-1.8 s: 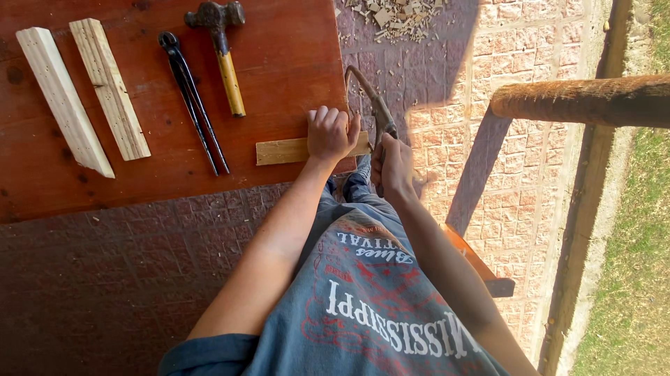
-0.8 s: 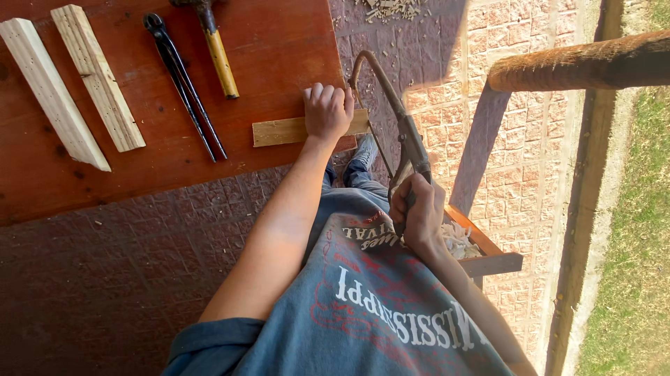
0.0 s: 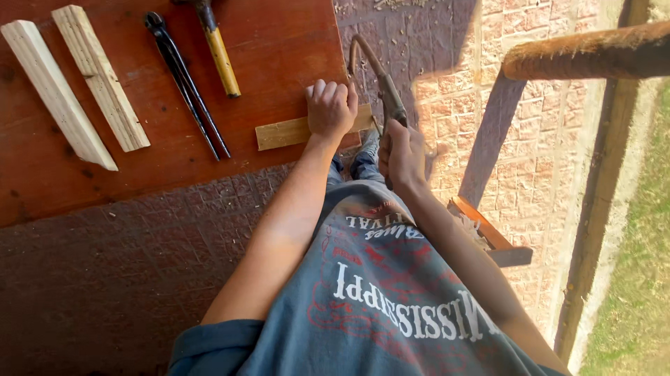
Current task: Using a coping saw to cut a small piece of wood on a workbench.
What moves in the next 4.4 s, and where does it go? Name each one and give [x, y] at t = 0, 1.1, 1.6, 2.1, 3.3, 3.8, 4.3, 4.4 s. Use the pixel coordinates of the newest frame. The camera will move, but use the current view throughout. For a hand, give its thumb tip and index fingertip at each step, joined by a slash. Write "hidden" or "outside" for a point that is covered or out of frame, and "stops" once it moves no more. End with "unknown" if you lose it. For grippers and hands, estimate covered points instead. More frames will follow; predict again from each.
metal-framed hand saw: [385, 87] [407, 130] [414, 139] [428, 120] [399, 111] [389, 110] [399, 107] [405, 100]
thin flat wooden slat: [309, 127] [311, 145] [317, 153] [326, 130] [310, 130] stops
left hand: [352, 91]/[343, 105] [368, 116]/[352, 123] [371, 125]/[357, 131] [381, 105]/[370, 109] [364, 87]/[353, 97] [358, 85]/[348, 96] stops
right hand: [393, 130]/[389, 155] [421, 186]/[412, 206] [434, 194]/[423, 212] [440, 181]/[431, 200] [414, 171]/[406, 189] [407, 170]/[398, 193] [420, 164]/[409, 189] [425, 152]/[416, 174]

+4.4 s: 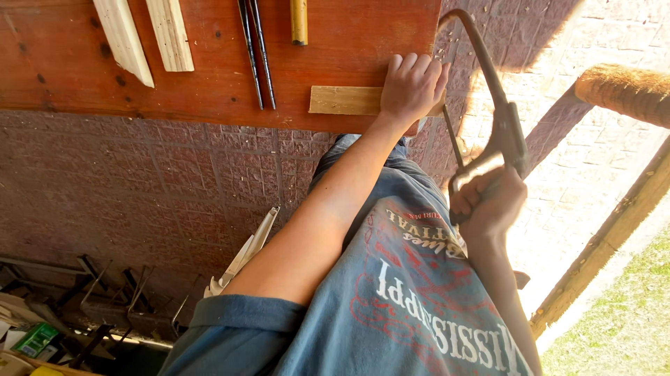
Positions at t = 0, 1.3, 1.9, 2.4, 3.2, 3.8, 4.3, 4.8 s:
metal-framed hand saw: [501, 107] [474, 60] [509, 130] [473, 68] [485, 84] [496, 118] [481, 116] [488, 97]
right hand: [498, 171]/[480, 191] [468, 99]/[452, 125] [509, 201]/[487, 226] [466, 109]/[456, 137] [479, 145]/[473, 167] [487, 189]/[466, 206] [464, 180]/[449, 197] [470, 172]/[453, 187]

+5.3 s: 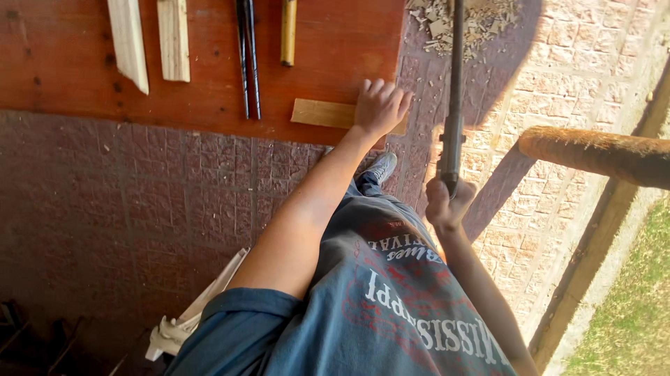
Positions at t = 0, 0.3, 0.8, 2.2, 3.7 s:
metal-framed hand saw: [455, 89] [429, 61] [368, 51] outside outside
left hand: [412, 93]/[397, 102] [372, 102]/[363, 112] [233, 125]/[241, 138] [314, 129]/[313, 134] [324, 125]/[313, 120]
right hand: [434, 177]/[428, 195] [409, 142]/[425, 158] [349, 90]/[374, 93] [340, 90]/[342, 67] [344, 104]/[344, 81]

